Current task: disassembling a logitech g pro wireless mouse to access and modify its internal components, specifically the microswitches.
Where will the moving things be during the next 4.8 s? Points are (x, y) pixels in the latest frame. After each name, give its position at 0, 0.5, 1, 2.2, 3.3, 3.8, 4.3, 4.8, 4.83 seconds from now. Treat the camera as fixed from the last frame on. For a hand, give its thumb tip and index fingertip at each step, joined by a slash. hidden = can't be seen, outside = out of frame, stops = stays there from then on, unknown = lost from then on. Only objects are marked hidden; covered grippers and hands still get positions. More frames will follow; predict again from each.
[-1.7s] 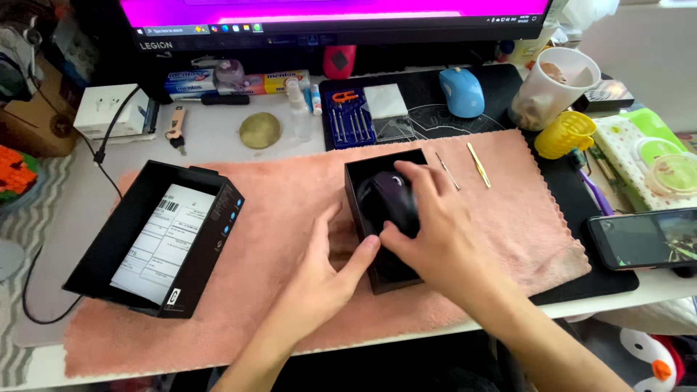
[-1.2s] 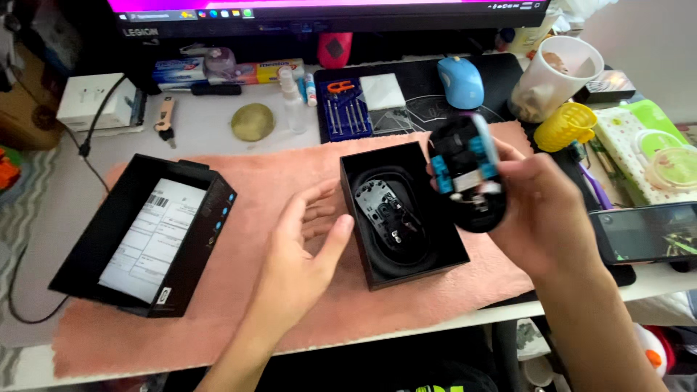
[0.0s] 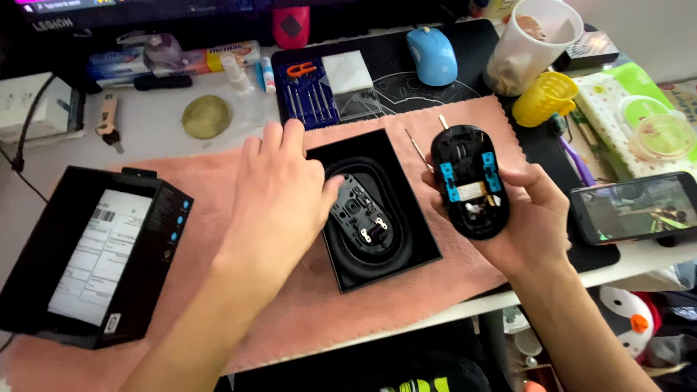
black mouse top shell: (469, 181) (460, 186) (447, 190) (456, 182) stops
black mouse base plate: (362, 215) (360, 186) (329, 177) (353, 203) (384, 204) (365, 218) (369, 213) (369, 218) (369, 219)
black box with moulded insert: (372, 211) (372, 211) (372, 211) (372, 211) (88, 254) (40, 249) (55, 252) (84, 251) (86, 252)
small lithium battery: (470, 191) (462, 191) (454, 192) hidden hidden (456, 188) stops
left hand: (338, 178)/(303, 185) (342, 174)/(327, 188) (271, 154)/(281, 155) (316, 173)/(320, 188) (45, 233)/(43, 261) outside outside (38, 239)/(21, 262) (39, 240)/(21, 262)
right hand: (504, 173)/(452, 146) (469, 193)/(466, 162) (442, 197)/(445, 157) (351, 271)/(348, 214) (390, 238)/(406, 180) (368, 252)/(376, 205) (373, 250)/(382, 199) (368, 247)/(377, 199) (367, 247)/(377, 199)

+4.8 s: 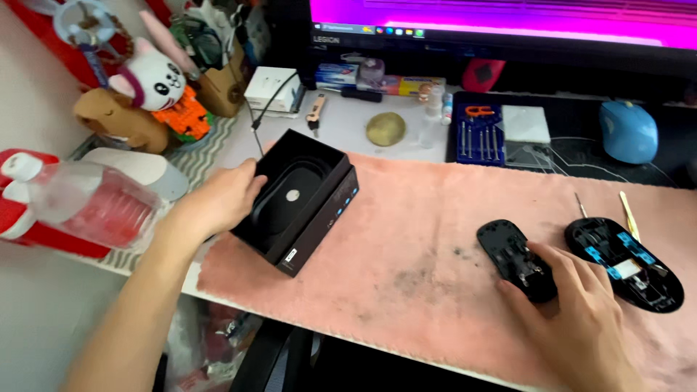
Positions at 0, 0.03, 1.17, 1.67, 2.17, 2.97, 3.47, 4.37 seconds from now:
black mouse top shell: (625, 264) (625, 264) (625, 264) (625, 264) (625, 264) (622, 263) (515, 234) (479, 213)
black mouse base plate: (517, 260) (517, 261) (517, 265) (520, 262) (505, 247) (484, 243) (475, 244) (475, 244)
black box with moulded insert: (290, 196) (290, 197) (277, 179) (238, 163) (272, 155) stops
black box lid: (318, 226) (318, 226) (309, 198) (273, 181) (280, 174) stops
small lithium battery: (625, 269) (625, 269) (625, 269) (625, 269) (625, 269) (627, 266) (520, 235) (479, 218)
left hand: (263, 177)/(246, 188) (263, 178)/(246, 189) (252, 171)/(240, 166) (218, 154)/(206, 152) (304, 130)/(306, 124) (478, 298)/(496, 203) (528, 261)/(493, 172) (454, 180)/(483, 166)
right hand: (506, 286)/(532, 245) (506, 286)/(532, 245) (511, 291)/(532, 245) (515, 290)/(534, 244) (497, 298)/(542, 236) (605, 285)/(649, 225) (507, 252)/(570, 202) (586, 225)/(601, 226)

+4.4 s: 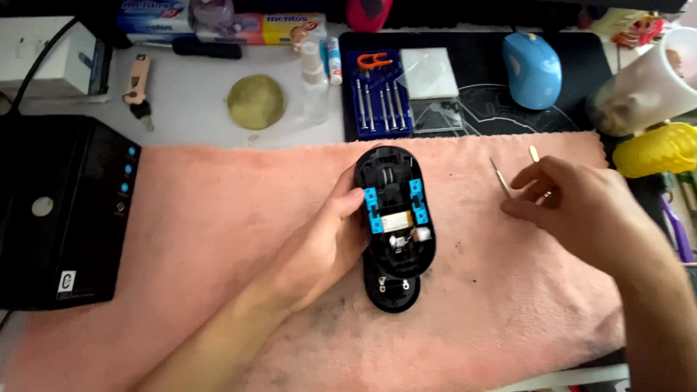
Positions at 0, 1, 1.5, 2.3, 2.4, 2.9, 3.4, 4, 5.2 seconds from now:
black mouse top shell: (394, 210) (378, 194) (397, 204) (402, 205) (400, 200) (384, 190) (356, 180) (351, 178) (348, 175)
small silver screwdriver: (502, 180) hidden hidden hidden hidden hidden (429, 214) stops
small lithium battery: (396, 221) (378, 205) (401, 221) (408, 235) (404, 228) (434, 211) (465, 194) (472, 111) hidden
left hand: (358, 192)/(392, 159) (352, 171)/(386, 150) (390, 217)/(390, 145) (396, 223)/(388, 147) (393, 218)/(385, 145) (370, 190)/(374, 149) (324, 159)/(360, 161) (320, 154)/(356, 159) (316, 150)/(354, 153)
right hand: (506, 204)/(518, 200) (447, 175)/(440, 170) (415, 222)/(413, 201) (421, 231)/(423, 226) (421, 228)/(432, 230) (446, 210)/(453, 199) (474, 192)/(494, 189) (485, 97)/(472, 86) (408, 59)/(395, 63)

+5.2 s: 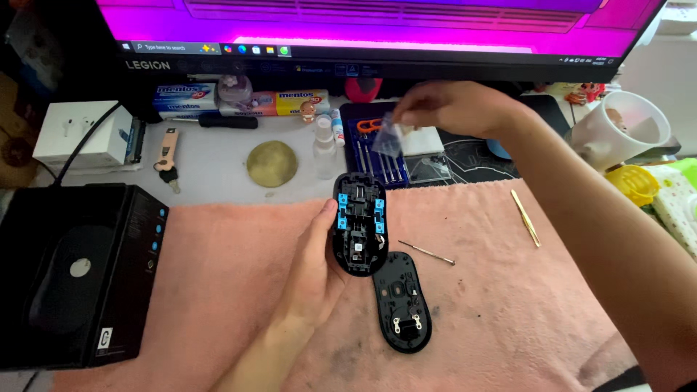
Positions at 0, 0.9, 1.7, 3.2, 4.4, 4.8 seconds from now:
black mouse top shell: (360, 223) (332, 236) (322, 230) stops
small lithium battery: hidden (428, 211) (438, 246) (393, 257) stops
small clear plastic bag: (388, 137) (394, 219) (388, 248) (390, 259) (394, 255) (421, 283)
left hand: (332, 203)/(364, 204) (323, 218)/(325, 201) (402, 257)/(393, 231) (404, 262)/(399, 224) (414, 263)/(406, 221) (423, 283)/(437, 252)
right hand: (402, 125)/(391, 128) (439, 208)/(422, 205) (445, 249)/(422, 243) (404, 282)/(400, 247) (417, 257)/(413, 258) (413, 288)/(423, 270)

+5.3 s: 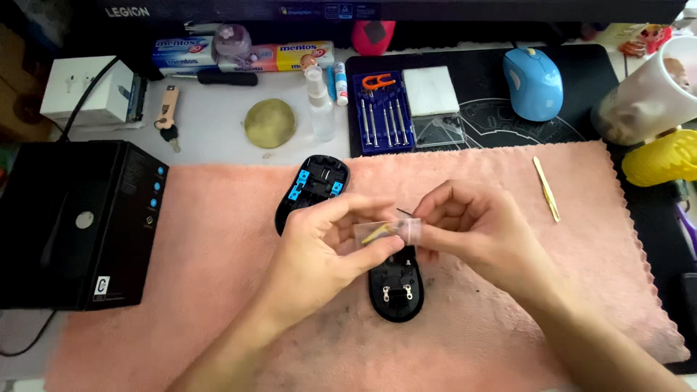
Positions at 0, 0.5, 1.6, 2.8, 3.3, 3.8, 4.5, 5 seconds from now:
black mouse top shell: (313, 191) (313, 191) (313, 191) (314, 198) (318, 200) (350, 195) (374, 211) (383, 215)
small silver screwdriver: (405, 212) (405, 212) (405, 212) (405, 212) (405, 212) (422, 215) (455, 177) (446, 189)
small lithium battery: (377, 233) (374, 227) hidden (451, 112) (426, 91) stops
small clear plastic bag: (387, 233) (381, 224) (406, 243) (449, 109) (427, 88) stops
left hand: (399, 244)/(397, 200) (392, 235)/(391, 203) (400, 239)/(414, 226) (346, 195)/(344, 174) (295, 184)/(303, 174) (337, 188)/(365, 187) (343, 185)/(359, 166) (363, 199)/(372, 168)
right hand: (404, 233)/(413, 228) (405, 240)/(396, 232) (406, 262)/(417, 258) (467, 93)/(458, 87) (440, 98)/(442, 75) (434, 213)/(431, 209) (455, 192)/(449, 179) (442, 202)/(437, 193)

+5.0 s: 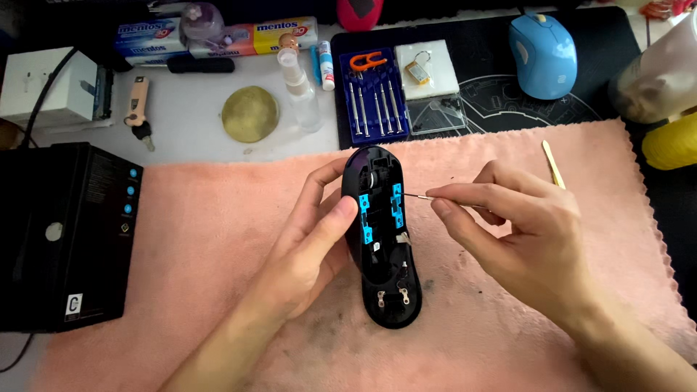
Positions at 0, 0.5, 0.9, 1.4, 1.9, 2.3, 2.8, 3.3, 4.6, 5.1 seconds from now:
black mouse top shell: (376, 212) (377, 210) (377, 215) (382, 218) (374, 233) (379, 233) (372, 242) (357, 251) (358, 253) (353, 248)
small silver screwdriver: (438, 199) (438, 199) (439, 201) (424, 202) (418, 217) (422, 212) (416, 228) (402, 250) (402, 244) (393, 237)
left hand: (348, 203)/(359, 165) (355, 208)/(362, 159) (366, 217)/(370, 166) (372, 228)/(370, 167) (364, 222)/(372, 175) (377, 236)/(373, 173) (367, 227)/(375, 183) (357, 204)/(360, 245) (356, 214)/(378, 214) (357, 220)/(367, 211)
right hand: (437, 204)/(431, 194) (439, 205)/(432, 195) (438, 205)/(430, 196) (431, 207)/(428, 206) (436, 215)/(424, 213) (429, 213)/(440, 219) (415, 229)/(442, 241) (411, 260)/(428, 266) (412, 254)/(429, 262) (395, 252)/(408, 251)

